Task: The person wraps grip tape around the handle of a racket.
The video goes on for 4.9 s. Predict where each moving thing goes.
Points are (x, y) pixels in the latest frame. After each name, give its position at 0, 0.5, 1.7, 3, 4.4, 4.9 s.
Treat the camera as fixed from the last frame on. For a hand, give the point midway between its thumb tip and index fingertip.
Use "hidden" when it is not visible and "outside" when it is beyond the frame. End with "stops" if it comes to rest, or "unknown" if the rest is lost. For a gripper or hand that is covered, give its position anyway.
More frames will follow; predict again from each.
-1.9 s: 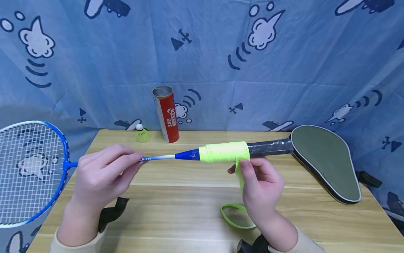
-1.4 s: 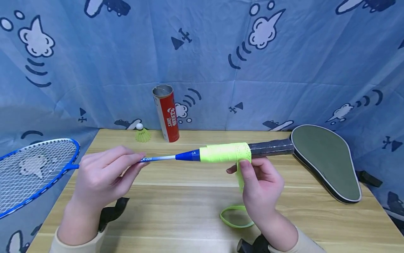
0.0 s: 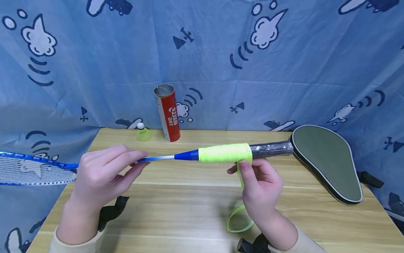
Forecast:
blue and white badminton racket: (146, 160) (149, 158) (146, 156) (147, 157) (156, 153) (174, 152)
neon yellow-green grip tape: (229, 154) (230, 150) (228, 151) (234, 152) (248, 149) (260, 151)
left hand: (154, 162) (156, 159) (155, 156) (154, 155) (137, 155) (157, 155)
right hand: (246, 163) (249, 160) (247, 159) (253, 159) (268, 156) (282, 159)

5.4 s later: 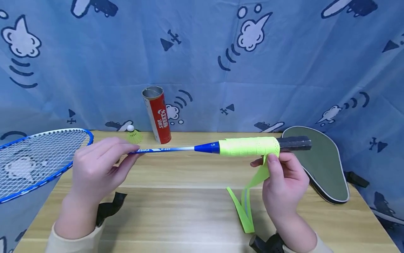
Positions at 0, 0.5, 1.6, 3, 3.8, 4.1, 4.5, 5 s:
blue and white badminton racket: (165, 150) (162, 144) (160, 146) (164, 149) (156, 148) (157, 149) (159, 152) (160, 152)
left hand: (147, 151) (143, 144) (143, 142) (148, 150) (139, 146) (139, 149) (145, 155) (145, 155)

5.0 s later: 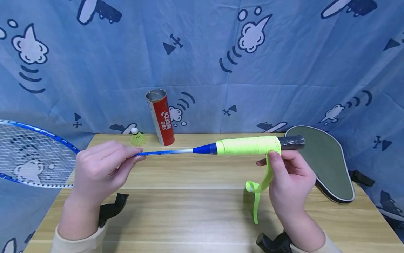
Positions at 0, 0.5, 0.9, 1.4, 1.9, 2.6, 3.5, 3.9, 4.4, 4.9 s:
blue and white badminton racket: (164, 153) (164, 153) (162, 151) (162, 153) (160, 151) (160, 155) (157, 151) (155, 155) stops

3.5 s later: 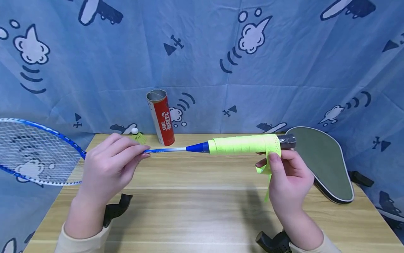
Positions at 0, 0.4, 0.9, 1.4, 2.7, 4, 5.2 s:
blue and white badminton racket: (158, 150) (156, 154) (156, 152) (156, 155) (154, 157) (152, 155) (149, 151)
left hand: (157, 152) (156, 156) (157, 155) (157, 159) (160, 162) (157, 160) (151, 152)

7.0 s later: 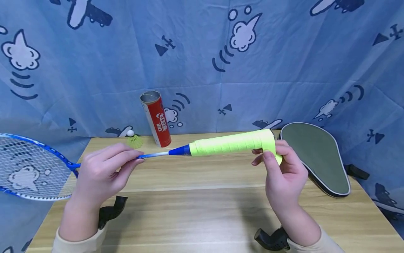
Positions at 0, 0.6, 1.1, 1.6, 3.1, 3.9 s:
neon yellow-green grip tape: (235, 143) (233, 145) (228, 144) (227, 146) stops

